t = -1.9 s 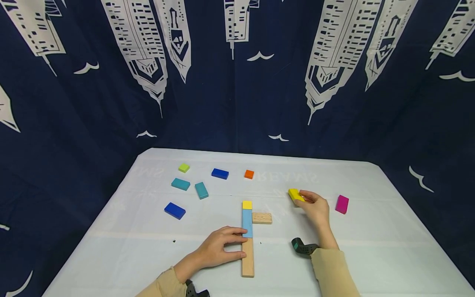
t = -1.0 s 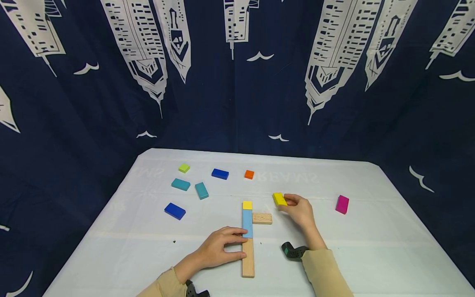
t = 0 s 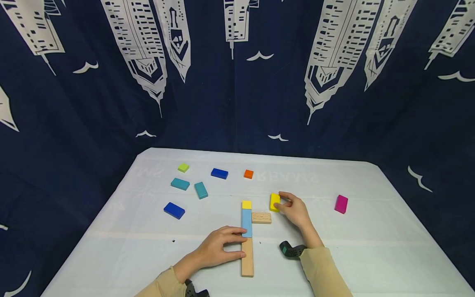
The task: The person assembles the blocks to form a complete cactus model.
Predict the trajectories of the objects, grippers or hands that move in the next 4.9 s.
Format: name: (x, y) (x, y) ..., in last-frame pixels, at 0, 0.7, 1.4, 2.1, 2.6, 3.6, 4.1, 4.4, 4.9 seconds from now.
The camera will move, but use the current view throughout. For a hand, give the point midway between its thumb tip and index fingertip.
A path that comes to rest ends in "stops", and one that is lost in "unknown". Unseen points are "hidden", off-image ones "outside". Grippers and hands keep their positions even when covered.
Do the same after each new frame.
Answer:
right hand: (283, 199) (278, 200) (275, 201) (275, 201) (275, 201) (303, 191) (324, 191) (341, 194) (352, 200)

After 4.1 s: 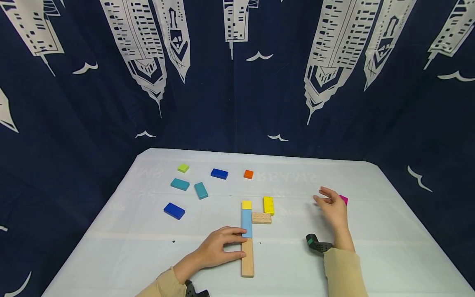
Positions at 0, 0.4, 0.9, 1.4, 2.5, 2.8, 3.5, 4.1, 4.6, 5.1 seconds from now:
magenta rectangular block: (344, 200) (344, 200) (342, 203) (342, 202) (334, 198) (328, 195) (302, 192) (288, 196) (286, 197) (284, 197)
right hand: (324, 191) (341, 194) (351, 200) (350, 203) (343, 200) (336, 196) (311, 192) (296, 195) (291, 198) (288, 196)

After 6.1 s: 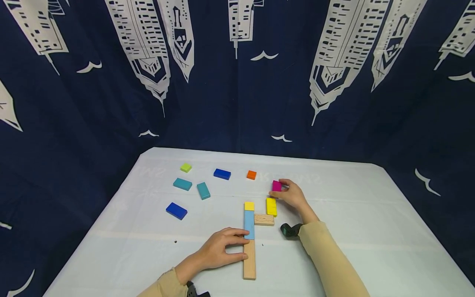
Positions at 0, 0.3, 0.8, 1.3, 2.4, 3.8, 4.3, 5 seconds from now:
right hand: (280, 187) (277, 187) (276, 187) (276, 187) (276, 187) (261, 223) (257, 237) (253, 242)

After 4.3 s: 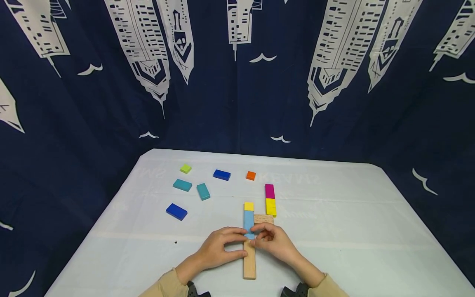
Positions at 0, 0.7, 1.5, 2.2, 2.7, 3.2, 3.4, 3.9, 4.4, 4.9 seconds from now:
dark blue rectangular block: (177, 212) (177, 212) (177, 210) (175, 206) (175, 205) (184, 200) (191, 196) (215, 190) (237, 190) (244, 191)
left hand: (253, 246) (204, 201) (187, 204) (184, 204) (180, 204) (190, 199) (197, 195) (220, 188) (244, 187) (252, 189)

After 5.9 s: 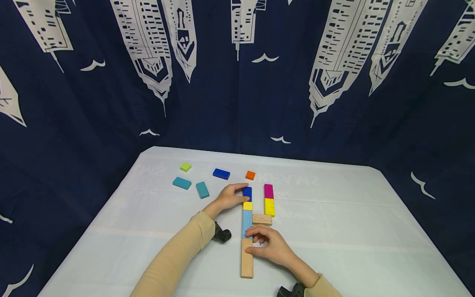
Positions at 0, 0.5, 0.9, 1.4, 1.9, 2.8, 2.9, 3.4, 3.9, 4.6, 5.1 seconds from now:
dark blue rectangular block: (221, 173) (221, 173) (221, 173) (221, 173) (221, 173) (222, 171) (224, 169) (242, 170) (249, 182) stops
left hand: (254, 191) (249, 181) (235, 165) (227, 165) (227, 172) (227, 170) (229, 169) (246, 169) (253, 179) (252, 177) (250, 175)

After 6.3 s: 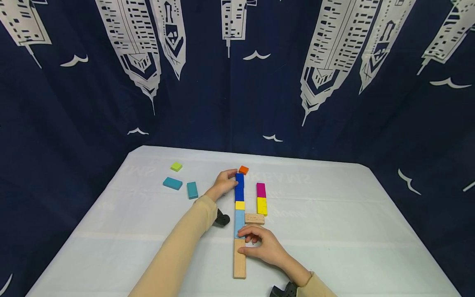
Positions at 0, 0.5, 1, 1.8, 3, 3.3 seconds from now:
left hand: (243, 176) (242, 176) (242, 165) (252, 168) stops

